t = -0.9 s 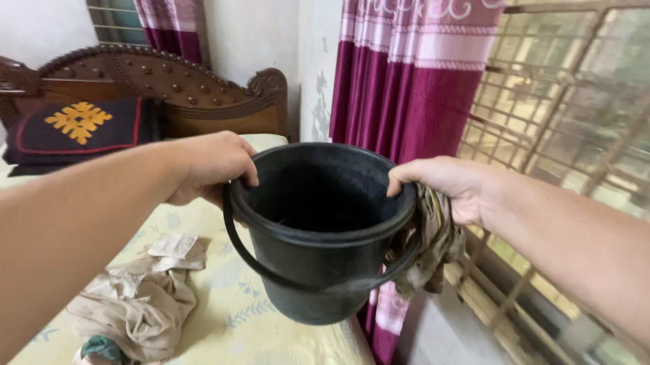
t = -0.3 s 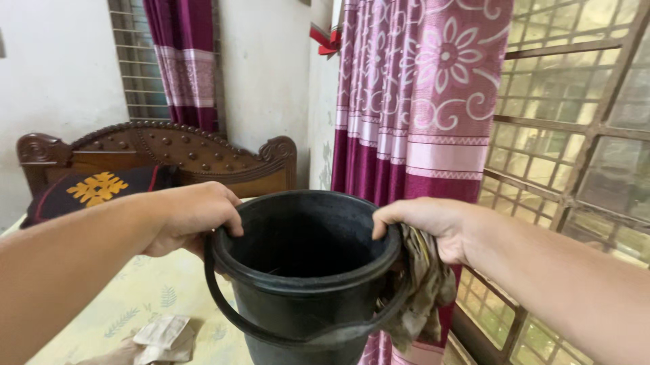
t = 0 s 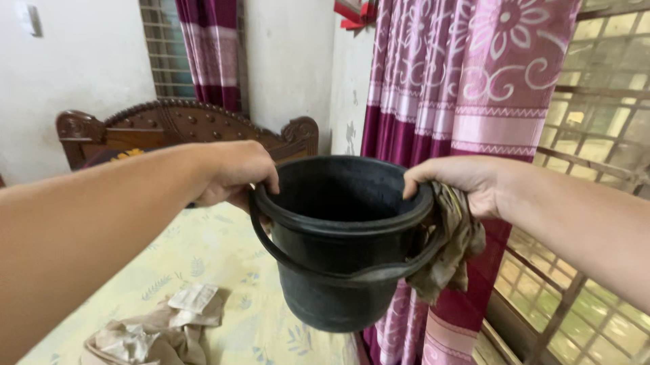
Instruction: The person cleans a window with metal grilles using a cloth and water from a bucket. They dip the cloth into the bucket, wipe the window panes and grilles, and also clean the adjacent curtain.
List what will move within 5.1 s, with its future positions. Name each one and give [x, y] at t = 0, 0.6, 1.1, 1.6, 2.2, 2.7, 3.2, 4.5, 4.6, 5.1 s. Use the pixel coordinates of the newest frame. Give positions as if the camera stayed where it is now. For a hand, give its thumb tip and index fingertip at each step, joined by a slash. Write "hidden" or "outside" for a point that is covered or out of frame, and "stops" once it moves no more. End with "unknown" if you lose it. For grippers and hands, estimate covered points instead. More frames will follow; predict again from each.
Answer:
black plastic bucket: [341, 241] [331, 234] [362, 235] [307, 197] [305, 183] [326, 225] [298, 288] [312, 348] [315, 354] outside
brown cleaning cloth: [450, 239] [446, 248] [504, 267] [438, 239] [457, 233] [483, 235] [430, 297] [395, 349] [395, 353] outside
left hand: [275, 188]/[276, 195] [275, 179]/[280, 190] [299, 174]/[304, 178] [255, 163]/[270, 162] [242, 134]/[261, 140] [229, 179]/[248, 183] [217, 261]/[226, 239] [261, 345]/[260, 327] [265, 353]/[265, 340] outside
right hand: [407, 196]/[400, 203] [405, 196]/[401, 200] [447, 201]/[439, 213] [388, 186]/[386, 184] [406, 166]/[402, 163] [415, 178]/[408, 178] [372, 252]/[364, 247] [365, 337]/[370, 313] [366, 341]/[367, 316] outside/[376, 358]

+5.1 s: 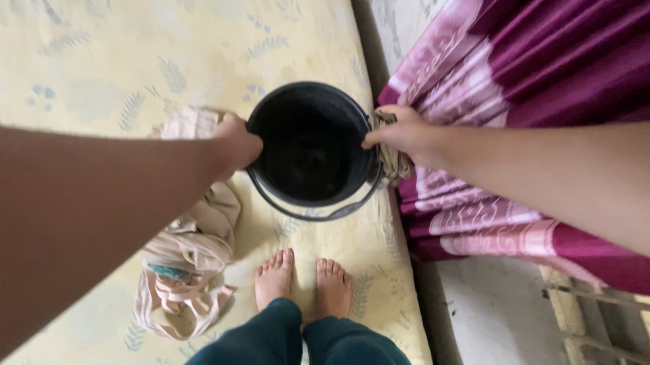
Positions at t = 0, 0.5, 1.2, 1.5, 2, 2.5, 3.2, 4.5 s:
black plastic bucket: [310, 146] [297, 149] [293, 157] [294, 158] [296, 165] [296, 159] [292, 170] hidden
brown cleaning cloth: [391, 152] [359, 151] [351, 157] [352, 164] [357, 165] [358, 163] [362, 154] hidden
left hand: [252, 143]/[239, 130] [253, 150]/[249, 145] [256, 154]/[253, 152] [252, 165]/[254, 165] [262, 173]/[260, 156] [264, 172]/[254, 149] [269, 170]/[246, 151] unknown
right hand: [365, 144]/[370, 114] [340, 148]/[340, 125] [332, 154]/[332, 135] [335, 157]/[335, 138] [334, 160]/[342, 138] [332, 153]/[346, 136] [350, 139]/[357, 127] unknown

